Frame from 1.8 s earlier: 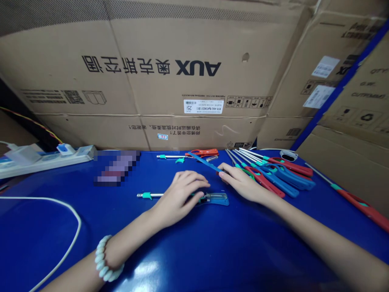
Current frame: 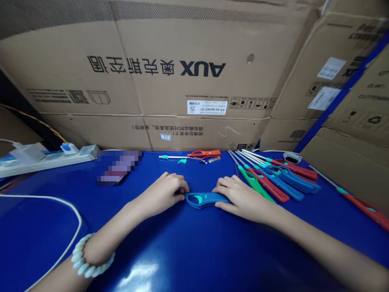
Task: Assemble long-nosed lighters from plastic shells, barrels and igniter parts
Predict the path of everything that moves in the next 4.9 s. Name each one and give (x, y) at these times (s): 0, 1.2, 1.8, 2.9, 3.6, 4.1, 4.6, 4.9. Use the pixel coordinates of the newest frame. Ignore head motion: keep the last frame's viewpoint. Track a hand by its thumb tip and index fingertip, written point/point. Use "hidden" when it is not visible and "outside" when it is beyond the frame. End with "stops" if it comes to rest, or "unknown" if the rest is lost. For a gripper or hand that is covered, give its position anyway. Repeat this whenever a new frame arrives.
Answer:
blue long-nosed lighter body with metal barrel: (190, 199) (191, 200) (190, 199) (195, 194) (209, 194) (207, 198) (211, 189) (212, 188)
left hand: (183, 195)/(188, 196) (181, 196)/(186, 198) (181, 195)/(187, 197) (187, 193)/(192, 193) (197, 197)/(204, 199) (198, 202)/(202, 194) (174, 185)/(175, 181) (178, 183)/(174, 183)
right hand: (215, 203)/(214, 197) (214, 210)/(215, 199) (213, 213)/(217, 202) (214, 202)/(217, 199) (211, 204)/(209, 200) (213, 205)/(211, 200) (219, 197)/(220, 195) (219, 196)/(221, 195)

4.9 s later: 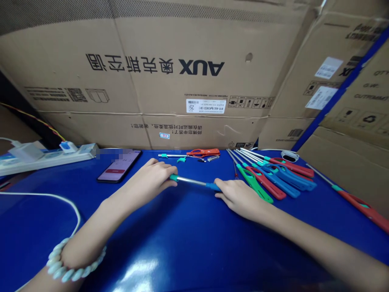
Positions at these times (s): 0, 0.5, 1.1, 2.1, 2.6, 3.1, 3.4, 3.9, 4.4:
blue long-nosed lighter body with metal barrel: (210, 186) (211, 186) (206, 196) (208, 200) (209, 197) (209, 199) (209, 192) (188, 174) (201, 185)
left hand: (177, 181)/(173, 181) (181, 184)/(174, 185) (202, 200)/(194, 200) (202, 201)/(194, 204) (202, 195)/(197, 199) (207, 198)/(198, 203) (208, 193)/(199, 195) (183, 175)/(178, 179) (198, 189)/(198, 187)
right hand: (217, 194)/(219, 192) (217, 194)/(219, 193) (216, 200)/(213, 199) (222, 200)/(213, 201) (218, 202)/(214, 200) (221, 196)/(216, 201) (218, 193)/(213, 194) (217, 185)/(220, 184) (213, 193)/(212, 188)

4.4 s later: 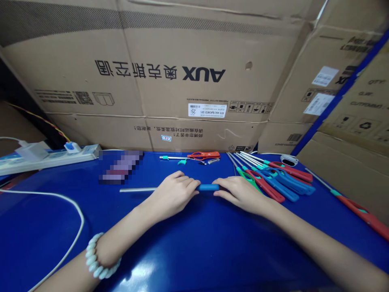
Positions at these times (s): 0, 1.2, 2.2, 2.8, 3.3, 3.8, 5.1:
blue long-nosed lighter body with metal barrel: (202, 187) (167, 198) (154, 210) (157, 206) stops
left hand: (199, 191)/(199, 189) (201, 203)/(205, 200) (205, 206)/(206, 207) (204, 204)/(204, 205) (205, 203)/(207, 205) stops
right hand: (213, 195)/(212, 190) (230, 191)/(226, 194) (212, 194)/(214, 199) (211, 196)/(210, 198) (211, 198)/(214, 201) (217, 198)/(212, 202) (226, 176)/(223, 175)

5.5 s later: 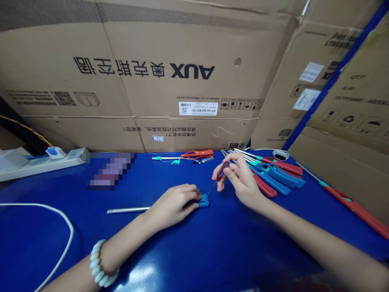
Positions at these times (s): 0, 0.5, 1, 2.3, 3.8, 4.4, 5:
small red-handled screwdriver: (219, 176) (220, 175) (221, 173) (214, 179) (213, 177) (210, 182) (212, 184)
right hand: (225, 168)/(227, 166) (223, 169)/(225, 167) (223, 171)/(225, 168) (215, 175)/(207, 171) (213, 182)/(205, 165) (213, 185)/(200, 177) (210, 186)/(202, 179)

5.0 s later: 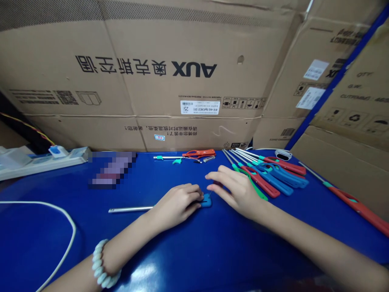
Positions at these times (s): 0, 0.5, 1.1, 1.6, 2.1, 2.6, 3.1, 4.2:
small red-handled screwdriver: (214, 184) (213, 180) (209, 176) (209, 179) (208, 180) (209, 183) (208, 178) (211, 180)
right hand: (212, 185)/(205, 178) (209, 183)/(205, 178) (209, 179)/(199, 175) (205, 181)/(200, 179) (205, 180)/(204, 180) (206, 181)/(201, 175) (207, 180)/(199, 172) (212, 181)/(197, 176)

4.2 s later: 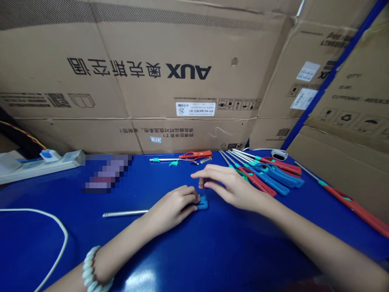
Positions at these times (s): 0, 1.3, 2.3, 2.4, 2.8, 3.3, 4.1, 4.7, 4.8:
blue long-nosed lighter body with metal barrel: (148, 212) (147, 212) (145, 212) (144, 212) (193, 205) (189, 197) (193, 181) stops
small red-handled screwdriver: (206, 182) (214, 175) (224, 182) (225, 183) (228, 184) stops
left hand: (197, 206)/(201, 207) (197, 206)/(200, 205) (195, 208)/(201, 205) (195, 211)/(203, 205) (183, 204)/(202, 201) (181, 193)/(192, 195) (204, 231)/(202, 235) (205, 234)/(201, 238) (206, 234)/(202, 238)
right hand: (207, 183)/(192, 178) (204, 180)/(205, 176) (226, 181)/(221, 178) (226, 180)/(220, 176) (200, 208)/(202, 194) (201, 210)/(187, 199) (206, 199)/(204, 194) stops

